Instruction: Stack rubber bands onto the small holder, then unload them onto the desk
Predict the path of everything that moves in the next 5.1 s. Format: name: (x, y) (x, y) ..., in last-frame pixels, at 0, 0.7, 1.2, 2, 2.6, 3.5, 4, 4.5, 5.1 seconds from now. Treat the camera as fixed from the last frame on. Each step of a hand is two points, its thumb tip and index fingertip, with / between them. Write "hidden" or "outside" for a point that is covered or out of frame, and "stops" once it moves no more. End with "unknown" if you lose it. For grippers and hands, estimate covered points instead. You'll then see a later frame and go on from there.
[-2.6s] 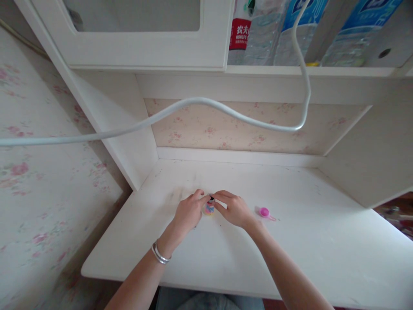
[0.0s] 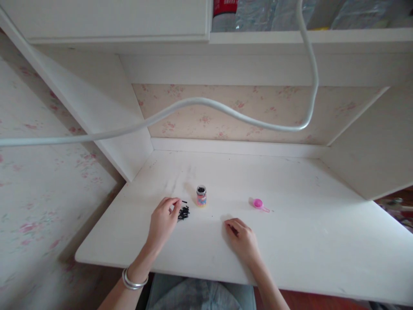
small black rubber band: (184, 201) (201, 188) hidden hidden hidden hidden hidden hidden hidden
small black rubber band: hidden hidden hidden hidden (180, 216) (201, 191) hidden hidden hidden
small black rubber band: hidden hidden hidden hidden hidden hidden hidden (178, 207) (201, 187)
left hand: (180, 202)/(181, 201) (197, 189)/(199, 188) (190, 195)/(201, 188) (173, 202)/(180, 199) (173, 223)/(176, 221) (169, 222)/(172, 219) (168, 221)/(172, 218) (174, 210)/(178, 209) (197, 187)/(199, 186)
right hand: (230, 226)/(224, 225) (231, 225)/(224, 225) (230, 225)/(224, 226) (217, 227)/(212, 227) (184, 218)/(183, 220) (204, 193)/(203, 196) (204, 185)/(203, 186) (212, 223)/(209, 225) (213, 229)/(208, 232)

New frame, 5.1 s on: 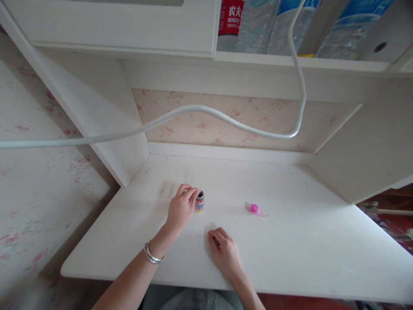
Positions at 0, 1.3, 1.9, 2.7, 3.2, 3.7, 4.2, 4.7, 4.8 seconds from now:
small black rubber band: hidden (180, 223) (198, 193) hidden hidden hidden hidden hidden hidden
small black rubber band: hidden hidden hidden (177, 216) (198, 190) hidden hidden hidden hidden
left hand: (197, 192)/(199, 192) (170, 227)/(173, 220) (168, 225)/(170, 225) (173, 219)/(175, 217) (195, 191)/(196, 187) (194, 191)/(196, 188) (171, 219)/(173, 217) (168, 226)/(172, 224) (169, 226)/(172, 224)
right hand: (212, 235)/(207, 238) (185, 225)/(182, 230) (201, 193)/(199, 195) (212, 223)/(209, 227) (212, 230)/(208, 233) (213, 230)/(208, 233) (196, 232)/(193, 231) (181, 221)/(179, 224) (183, 221)/(180, 223)

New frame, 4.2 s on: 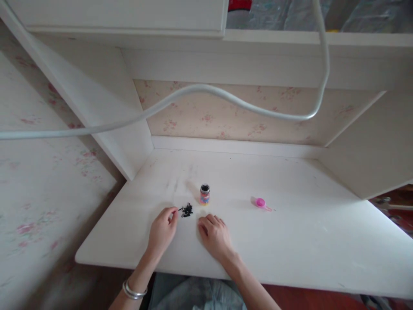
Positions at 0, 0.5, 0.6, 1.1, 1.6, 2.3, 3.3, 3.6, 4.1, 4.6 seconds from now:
small black rubber band: hidden hidden (185, 215) (200, 204) (204, 183) hidden hidden hidden hidden hidden
small black rubber band: hidden hidden hidden hidden hidden hidden (181, 205) (190, 194) (207, 187) hidden
left hand: (177, 212)/(179, 210) (175, 219)/(178, 217) (175, 219)/(179, 217) (175, 220)/(179, 218) (175, 221)/(179, 220) (175, 221)/(179, 220) (175, 208)/(178, 210) (186, 196)/(187, 198) (204, 185)/(205, 187) (184, 200)/(185, 202)
right hand: (203, 225)/(199, 224) (188, 215)/(185, 217) (189, 214)/(186, 217) (204, 208)/(201, 207) (206, 183)/(204, 185) (208, 183)/(204, 184) (225, 225)/(218, 224) (226, 226)/(219, 225) (227, 226)/(219, 225) (222, 227)/(215, 226)

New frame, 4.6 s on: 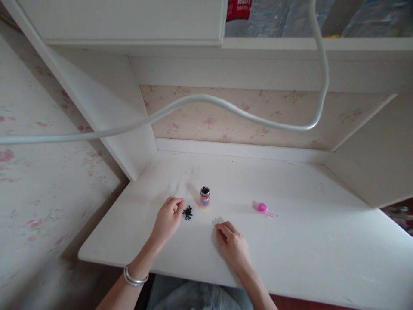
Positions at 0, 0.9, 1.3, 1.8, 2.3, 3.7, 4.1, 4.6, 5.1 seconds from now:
small black rubber band: hidden hidden (195, 216) (202, 188) hidden hidden hidden hidden hidden
small black rubber band: hidden hidden hidden hidden hidden (187, 211) (187, 202) (203, 187) (205, 188)
left hand: (183, 202)/(185, 204) (174, 223)/(177, 222) (175, 223)/(178, 223) (176, 224)/(179, 225) (176, 224)/(180, 225) (183, 213)/(185, 215) (184, 204)/(185, 205) (200, 190)/(202, 190) (202, 190)/(205, 191)
right hand: (220, 230)/(214, 229) (188, 218)/(186, 221) (197, 217)/(194, 217) (206, 189)/(204, 187) (207, 195)/(202, 190) (220, 227)/(215, 225) stops

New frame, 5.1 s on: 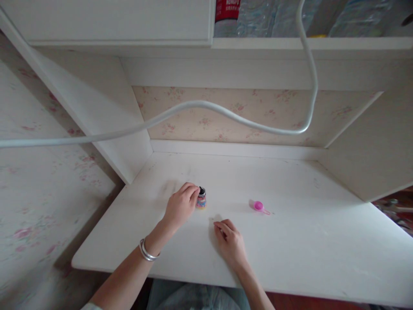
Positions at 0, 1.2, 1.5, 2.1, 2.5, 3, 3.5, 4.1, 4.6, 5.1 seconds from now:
small black rubber band: hidden hidden (180, 204) (200, 188) hidden hidden hidden hidden hidden hidden
small black rubber band: hidden hidden hidden hidden hidden hidden hidden (188, 216) (197, 188) hidden
left hand: (198, 191)/(201, 192) (175, 214)/(178, 215) (175, 208)/(178, 208) (196, 191)/(198, 191) (190, 193)/(193, 190) (176, 223)/(177, 221) (177, 219)/(181, 220) (178, 228)/(181, 227) (178, 230)/(182, 230) (179, 231)/(183, 231)
right hand: (218, 227)/(212, 226) (214, 229)/(209, 229) (214, 229)/(210, 229) (216, 229)/(210, 229) (216, 229)/(210, 229) (213, 231)/(209, 230) (193, 226)/(187, 224) (193, 218)/(189, 218) (200, 188)/(198, 188) (198, 202)/(194, 193)

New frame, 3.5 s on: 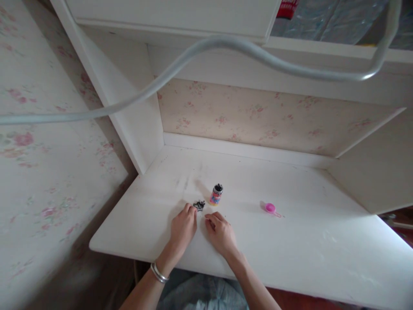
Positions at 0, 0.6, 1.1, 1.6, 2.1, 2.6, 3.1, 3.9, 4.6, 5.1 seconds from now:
small black rubber band: hidden (208, 211) (218, 184) hidden hidden hidden hidden hidden hidden hidden
small black rubber band: hidden hidden hidden hidden hidden hidden hidden hidden (220, 198) (219, 185)
left hand: (194, 212)/(196, 214) (195, 221)/(197, 221) (195, 223)/(198, 224) (196, 224)/(198, 225) (196, 225)/(199, 225) (196, 225)/(199, 226) (196, 225)/(199, 226) (192, 223)/(194, 224) stops
right hand: (209, 221)/(203, 218) (213, 213)/(208, 212) (221, 185)/(218, 184) (220, 198)/(215, 189) (217, 193)/(215, 190) (214, 193)/(214, 189) (221, 193)/(221, 187) (202, 210)/(200, 213) (222, 197)/(219, 198) (223, 184)/(220, 186)

